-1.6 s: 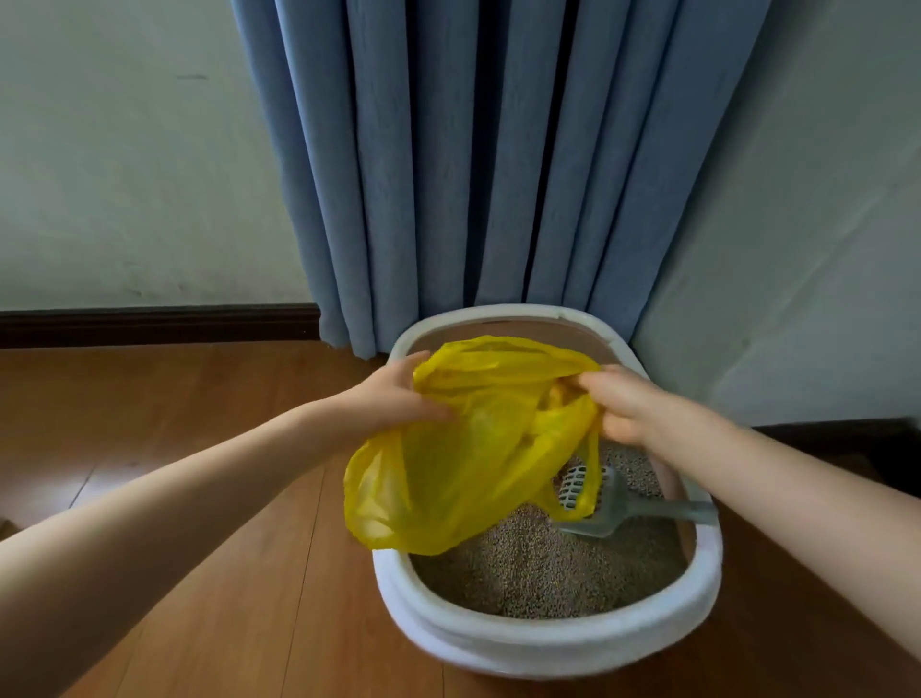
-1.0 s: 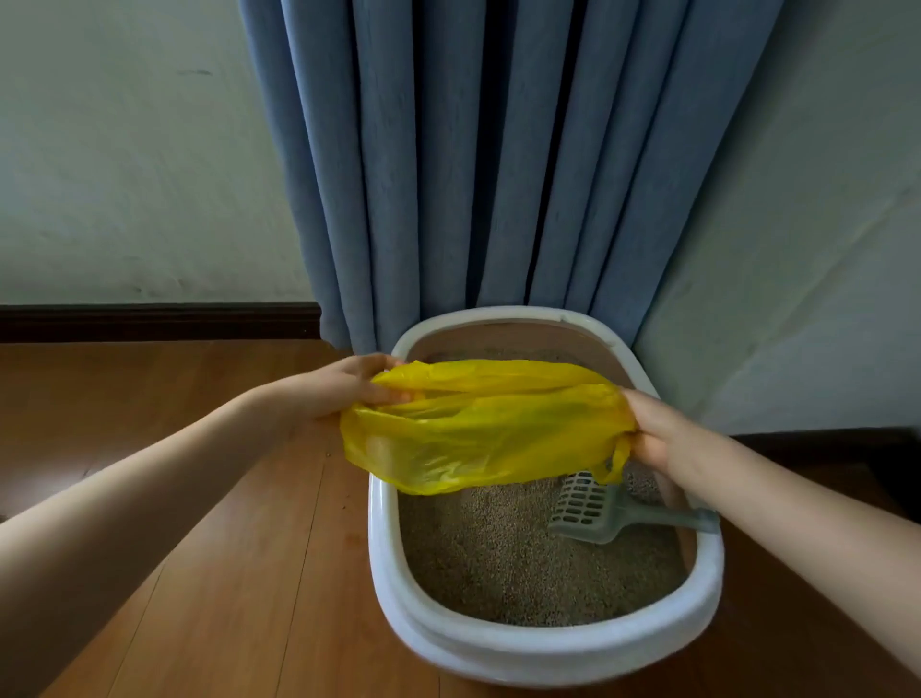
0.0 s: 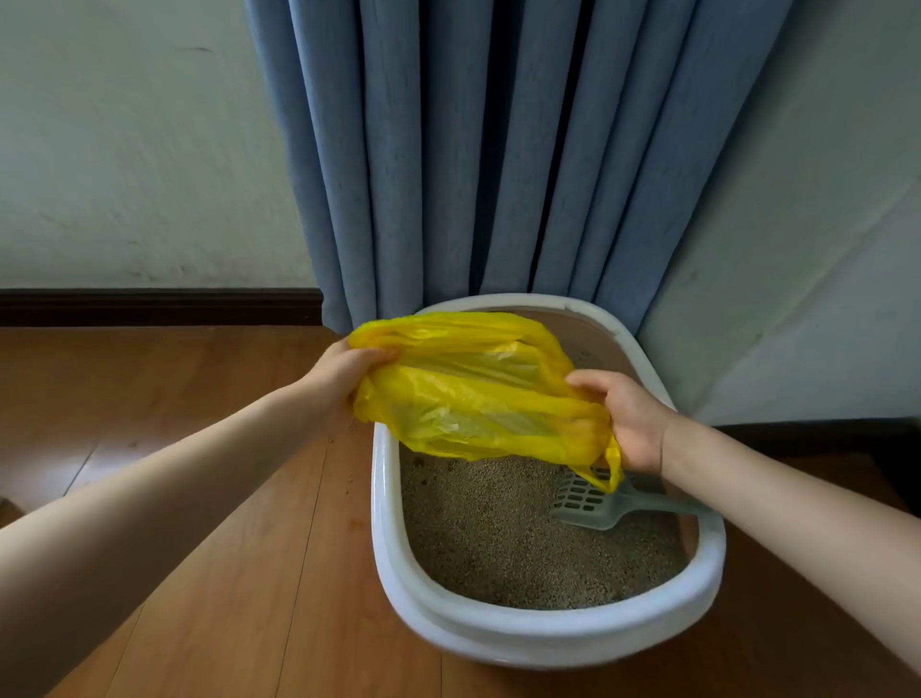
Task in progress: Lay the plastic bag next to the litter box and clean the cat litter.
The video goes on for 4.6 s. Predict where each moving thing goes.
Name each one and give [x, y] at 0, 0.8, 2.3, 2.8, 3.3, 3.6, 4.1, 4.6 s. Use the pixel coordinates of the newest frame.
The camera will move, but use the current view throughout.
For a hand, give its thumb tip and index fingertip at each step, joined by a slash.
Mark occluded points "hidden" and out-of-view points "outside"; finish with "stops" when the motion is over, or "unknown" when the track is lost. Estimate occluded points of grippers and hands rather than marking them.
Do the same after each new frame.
yellow plastic bag: [482, 391] [479, 393] [266, 453] [257, 583] [248, 593] [262, 600] [274, 593] [277, 593]
left hand: [398, 354]/[385, 344] [357, 373]/[377, 334] [161, 519]/[181, 463] unknown
right hand: [554, 387]/[527, 398] [563, 405]/[536, 397] [347, 460]/[353, 414] [351, 617]/[344, 577] [330, 549]/[334, 529] [286, 613]/[277, 563] [311, 609]/[298, 552] [513, 416]/[520, 420]

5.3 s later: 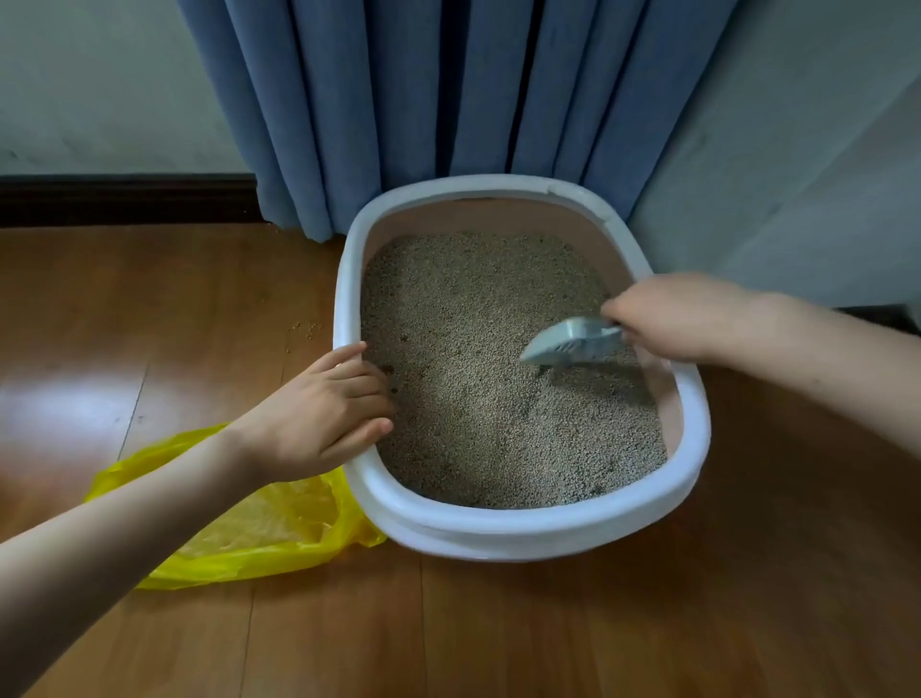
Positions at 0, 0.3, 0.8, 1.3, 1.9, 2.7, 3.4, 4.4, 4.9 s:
light blue litter scoop: [583, 341] [598, 340] [516, 350] [470, 349] [462, 343] [473, 346] [460, 305] [460, 325] [363, 336]
bunch of grey litter clumps: hidden hidden hidden [447, 343] [451, 341] [462, 342] [446, 291] [450, 302] [353, 307]
left hand: [393, 415]/[388, 418] [390, 414]/[395, 397] [392, 427]/[408, 398] [378, 464]/[393, 435] [379, 465]/[389, 443] [381, 464]/[390, 442] [381, 465]/[388, 443] [380, 466]/[388, 445] [239, 388]/[249, 365]
right hand: [632, 320]/[624, 330] [636, 310]/[640, 320] [528, 344]/[541, 361] [498, 347]/[490, 361] [503, 349]/[493, 369] [517, 354]/[520, 389] [513, 329]/[518, 372] [510, 343]/[522, 386] [427, 338]/[435, 383]

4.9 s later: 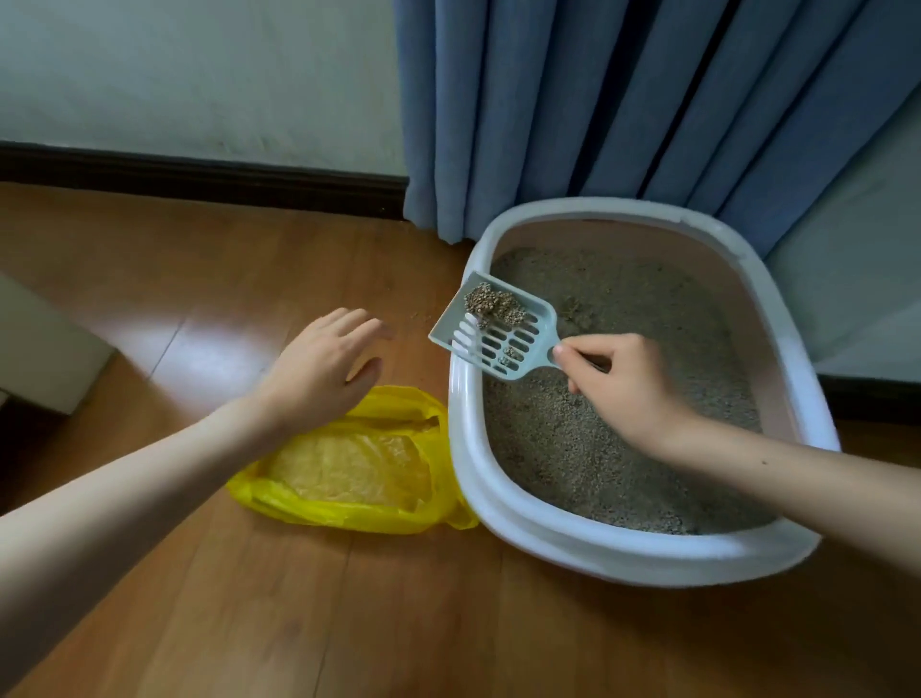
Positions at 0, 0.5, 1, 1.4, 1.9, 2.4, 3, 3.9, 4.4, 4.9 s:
light blue litter scoop: [505, 332] [398, 400] [377, 405] [354, 415] [370, 404] [383, 378] [594, 332] [594, 403] [554, 411] [576, 381]
bunch of grey litter clumps: [494, 305] [372, 385] [349, 451] stops
left hand: [382, 360]/[389, 342] [281, 426]/[311, 382] [276, 425]/[303, 389] [271, 426]/[300, 390] [267, 423]/[299, 388] [283, 420]/[306, 382] [443, 390]/[452, 349] [502, 485]/[505, 462] stops
right hand: [558, 345]/[560, 387] [430, 392]/[437, 394] [421, 393]/[420, 393] [435, 402]/[436, 422] [456, 408]/[448, 416] [426, 386]/[421, 390] [624, 342]/[631, 349] [599, 408]/[600, 415] [554, 416]/[567, 425] [610, 404]/[620, 418]

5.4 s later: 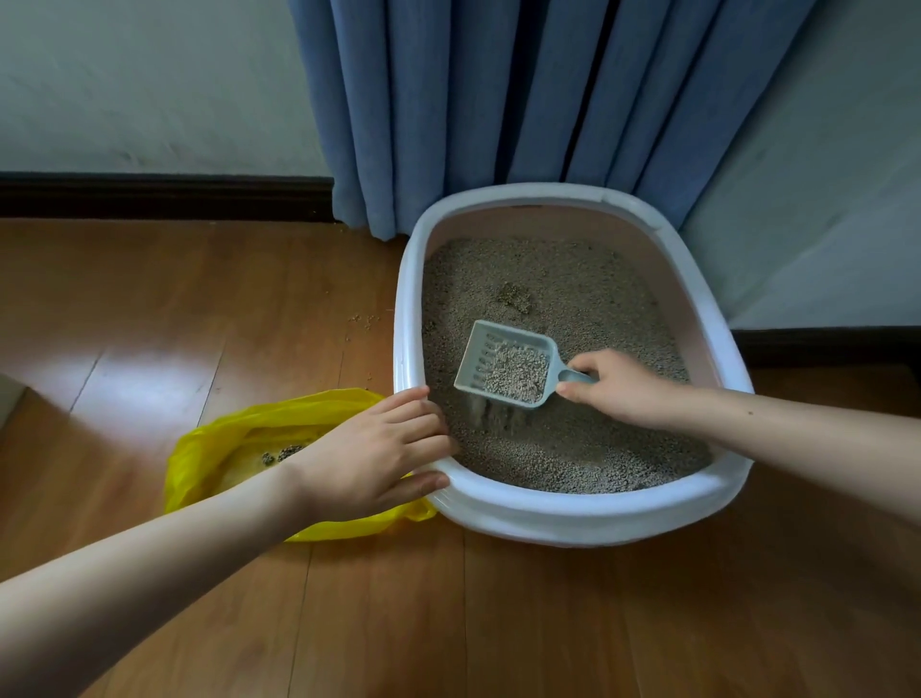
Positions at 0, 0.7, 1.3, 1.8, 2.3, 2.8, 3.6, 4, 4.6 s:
light blue litter scoop: [518, 367] [597, 316] [536, 279] [492, 318] [509, 354] [524, 341] [531, 333] [531, 329] [523, 329]
bunch of grey litter clumps: [515, 298] [515, 298] [515, 298] [484, 328] [494, 355] [514, 343] [518, 331] [522, 328] [513, 326]
left hand: [452, 471]/[453, 449] [450, 427]/[451, 407] [452, 399]/[454, 393] [449, 400]/[454, 388] [445, 397]/[448, 386] [446, 394]/[447, 389] [447, 398]/[436, 407] [446, 400]/[436, 408] [438, 437]/[438, 416]
right hand: [553, 383]/[563, 395] [625, 312]/[649, 326] [551, 264]/[562, 274] [501, 307]/[501, 311] [534, 350]/[525, 348] [563, 347]/[550, 344] [570, 346]/[562, 351] [567, 347]/[560, 353] [558, 351]/[552, 351]

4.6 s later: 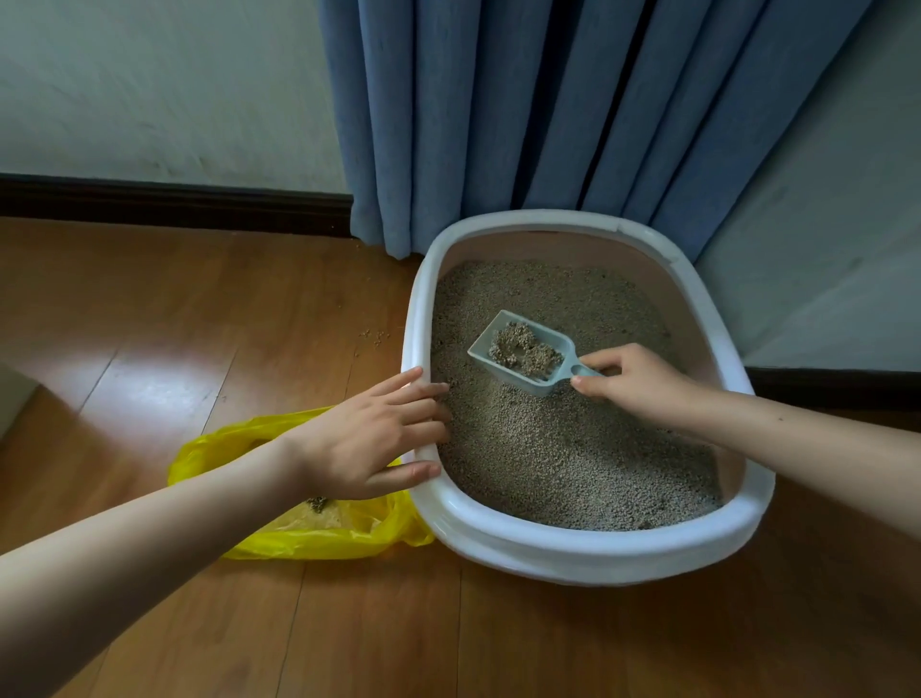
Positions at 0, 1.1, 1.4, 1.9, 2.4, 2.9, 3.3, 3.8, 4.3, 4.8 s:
light blue litter scoop: [532, 355] [347, 398] [323, 424] [299, 421] [396, 305] [663, 355] [628, 354] [523, 317] [478, 341] [483, 395]
bunch of grey litter clumps: [522, 351] [337, 402] [321, 427] [304, 494] stops
left hand: [441, 462]/[441, 439] [255, 438]/[275, 413] [242, 427]/[262, 414] [243, 418]/[260, 409] [297, 408]/[304, 373] [450, 436]/[445, 383] [442, 422]/[429, 358] [439, 420]/[432, 353] [438, 421]/[433, 351] [438, 423]/[435, 359]
right hand: [566, 380]/[560, 380] [388, 389]/[399, 390] [365, 400]/[365, 403] [376, 393]/[383, 407] [443, 325]/[443, 333] [687, 331]/[702, 330] [643, 339]/[667, 341] [530, 311]/[531, 303] [487, 346]/[482, 343] [515, 402]/[505, 388]

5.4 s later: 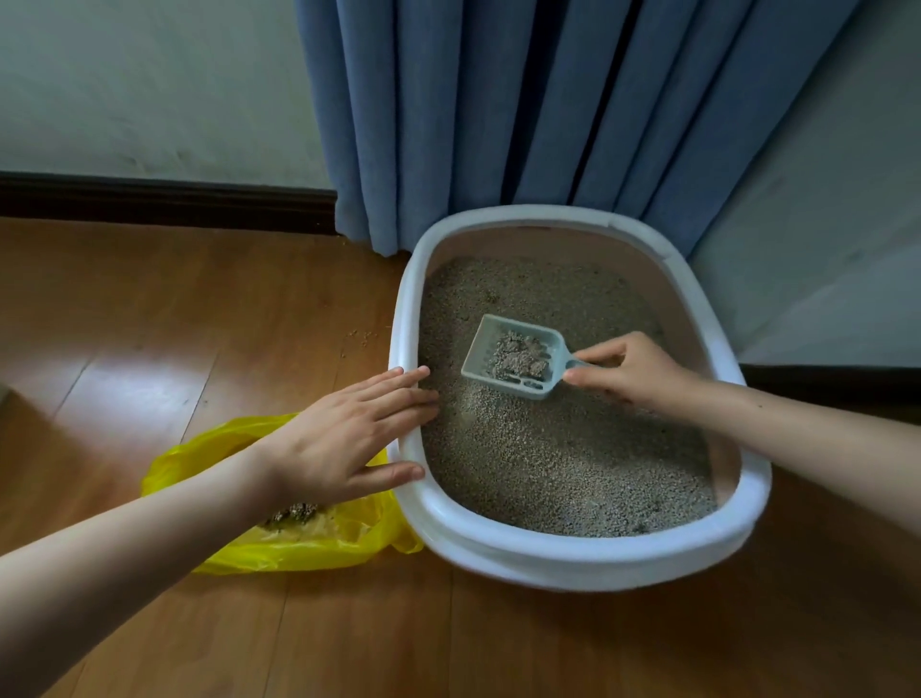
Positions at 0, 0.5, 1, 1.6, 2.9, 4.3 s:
light blue litter scoop: [525, 358] [530, 409] [528, 397] [422, 335] [484, 291] [660, 453]
bunch of grey litter clumps: [518, 357] [512, 415] [501, 402] [393, 339] [309, 474] hidden
left hand: [429, 461]/[438, 401] [428, 462]/[439, 400] [427, 462]/[438, 401] [324, 386]/[330, 356] [318, 411]/[331, 397] [442, 494]/[442, 412]
right hand: [565, 376]/[558, 364] [568, 418]/[557, 405] [564, 407]/[555, 397] [466, 350]/[458, 336] [520, 288]/[532, 299] [667, 441]/[709, 419]

